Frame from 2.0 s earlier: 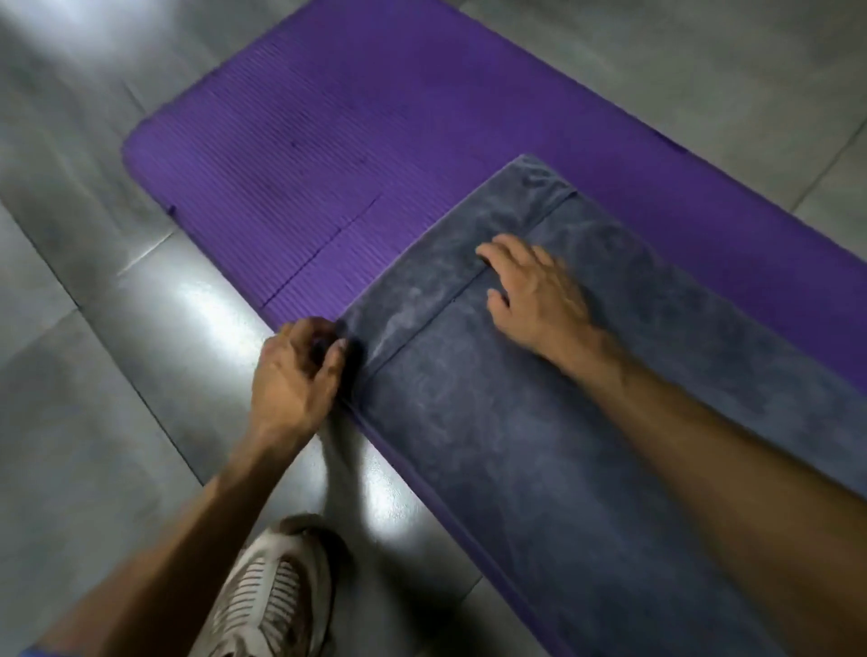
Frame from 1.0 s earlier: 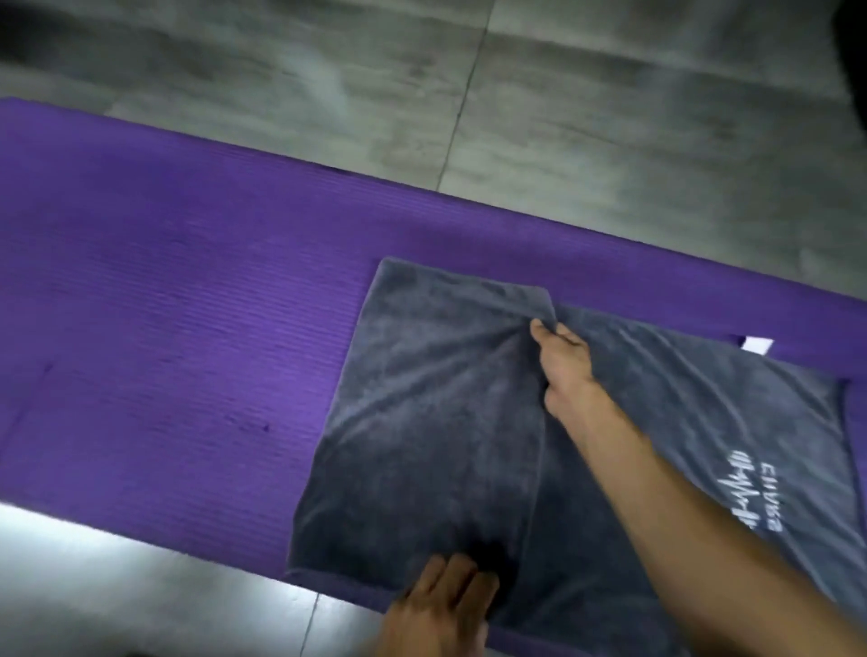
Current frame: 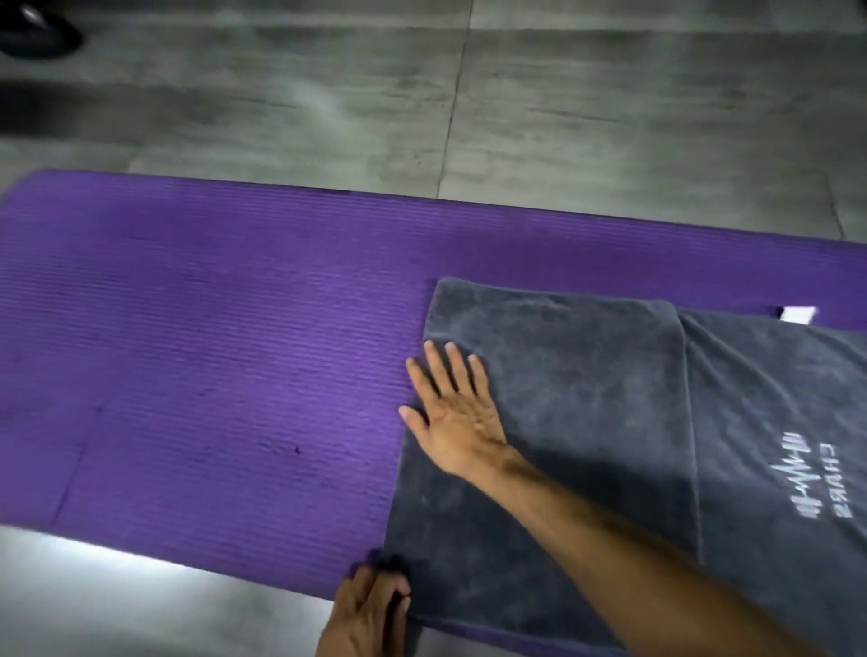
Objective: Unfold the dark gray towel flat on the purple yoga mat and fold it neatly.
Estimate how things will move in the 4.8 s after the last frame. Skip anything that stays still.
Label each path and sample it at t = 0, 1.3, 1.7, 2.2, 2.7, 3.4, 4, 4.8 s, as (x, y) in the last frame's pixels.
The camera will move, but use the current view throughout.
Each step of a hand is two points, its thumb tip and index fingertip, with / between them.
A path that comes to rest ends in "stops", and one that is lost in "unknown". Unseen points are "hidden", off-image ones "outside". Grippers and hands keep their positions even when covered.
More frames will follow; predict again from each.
dark gray towel: (643, 467) (512, 438) (468, 437) (465, 443) (516, 448) (521, 446) (513, 440) (513, 440)
left hand: (416, 589)/(415, 592) (257, 526)/(251, 499) (390, 518)/(384, 503) (473, 585)/(469, 542) outside (704, 607)/(715, 595) (440, 379)/(418, 341) (381, 551)/(352, 502)
right hand: (408, 409)/(416, 367) (320, 291)/(328, 303) (433, 326)/(428, 306) (464, 286)/(480, 278) (673, 317)/(669, 300) (674, 348)/(693, 316) (620, 373)/(644, 337) (665, 588)/(684, 539)

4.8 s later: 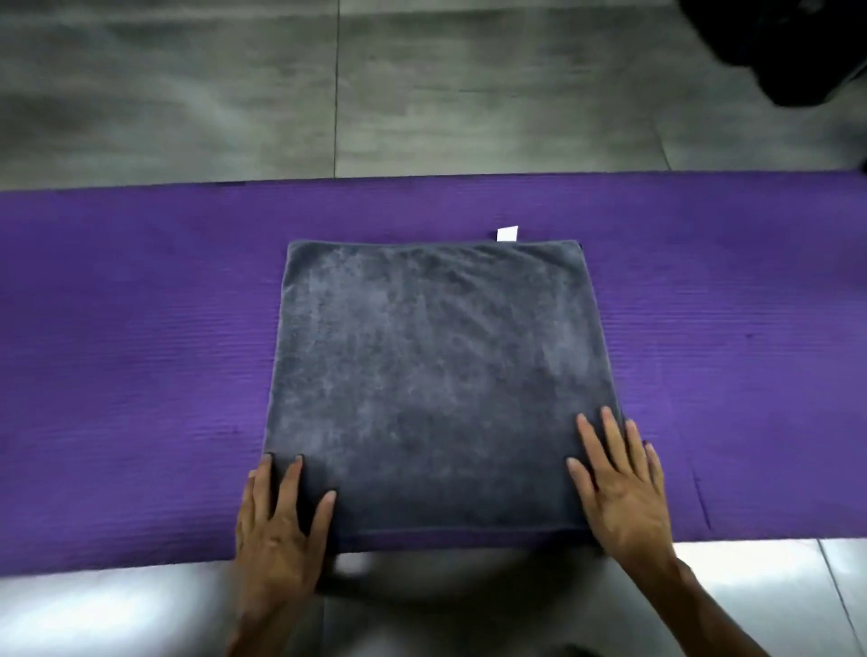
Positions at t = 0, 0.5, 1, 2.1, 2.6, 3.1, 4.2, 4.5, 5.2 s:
dark gray towel: (442, 383) (443, 388) (450, 379) (455, 422) (454, 424) (454, 402) (455, 402) (492, 394) (540, 387)
left hand: (333, 494)/(300, 465) (278, 533)/(273, 533) (254, 417)/(276, 417) (303, 419)/(304, 401) (284, 413)/(285, 395) (272, 353)/(273, 343) (317, 476)/(298, 447) (429, 453)/(420, 417) (494, 472)/(486, 425)
right hand: (572, 463)/(584, 423) (603, 494)/(612, 501) (648, 382)/(614, 388) (593, 409)/(589, 391) (599, 398)/(601, 385) (597, 309)/(607, 307) (524, 366)/(546, 322) (469, 370)/(464, 348) (602, 359)/(601, 317)

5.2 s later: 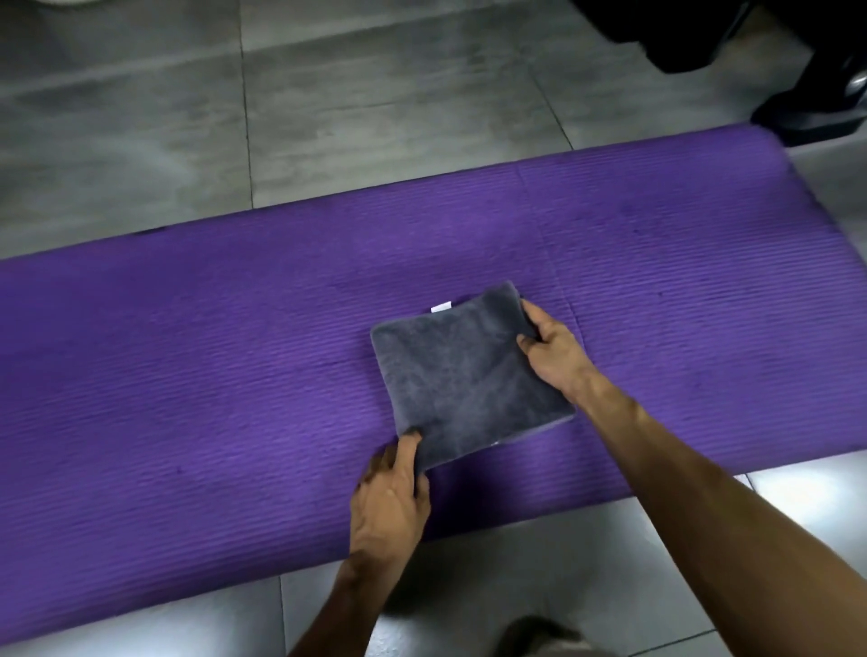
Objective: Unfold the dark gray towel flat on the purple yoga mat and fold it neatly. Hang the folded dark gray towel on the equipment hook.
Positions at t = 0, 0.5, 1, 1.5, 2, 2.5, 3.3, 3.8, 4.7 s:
dark gray towel: (467, 377) (472, 405) (472, 401) (472, 401) (462, 408) (420, 440) (425, 443) hidden hidden
left hand: (425, 467)/(412, 422) (427, 467)/(422, 424) (438, 466)/(423, 417) (434, 526)/(455, 479) (397, 426)/(397, 391) (336, 448)/(335, 429) (261, 400)/(257, 378) unknown
right hand: (519, 340)/(514, 301) (518, 358)/(506, 326) (471, 367)/(480, 325) (515, 461)/(510, 402) (543, 417)/(522, 384) (466, 385)/(459, 361) (345, 399)/(349, 370) unknown

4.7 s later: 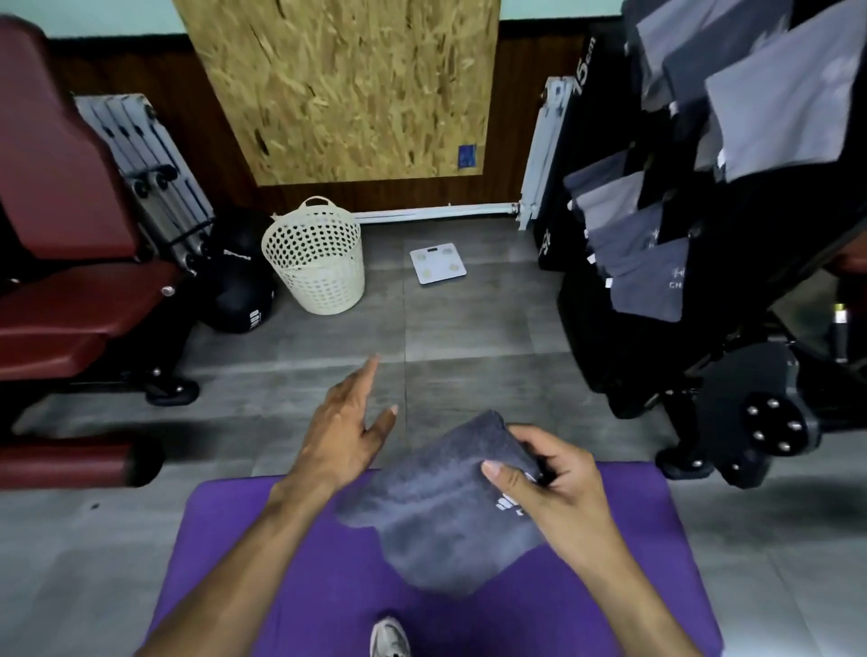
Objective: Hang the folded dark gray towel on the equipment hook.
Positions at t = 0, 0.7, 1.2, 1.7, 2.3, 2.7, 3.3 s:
dark gray towel: (450, 504) (498, 228) (520, 161) (530, 177) (538, 262) (552, 265) (564, 267)
left hand: (399, 396)/(374, 344) (478, 195)/(472, 166) (507, 137)/(511, 114) (527, 155)/(532, 163) (547, 246)/(553, 246) (563, 252)/(567, 242) (579, 252)/(581, 248)
right hand: (482, 461)/(483, 439) (521, 207)/(521, 196) (538, 146)/(541, 142) (535, 171)/(539, 172) (549, 255)/(554, 252) (567, 256)/(569, 256) (577, 259)/(583, 254)

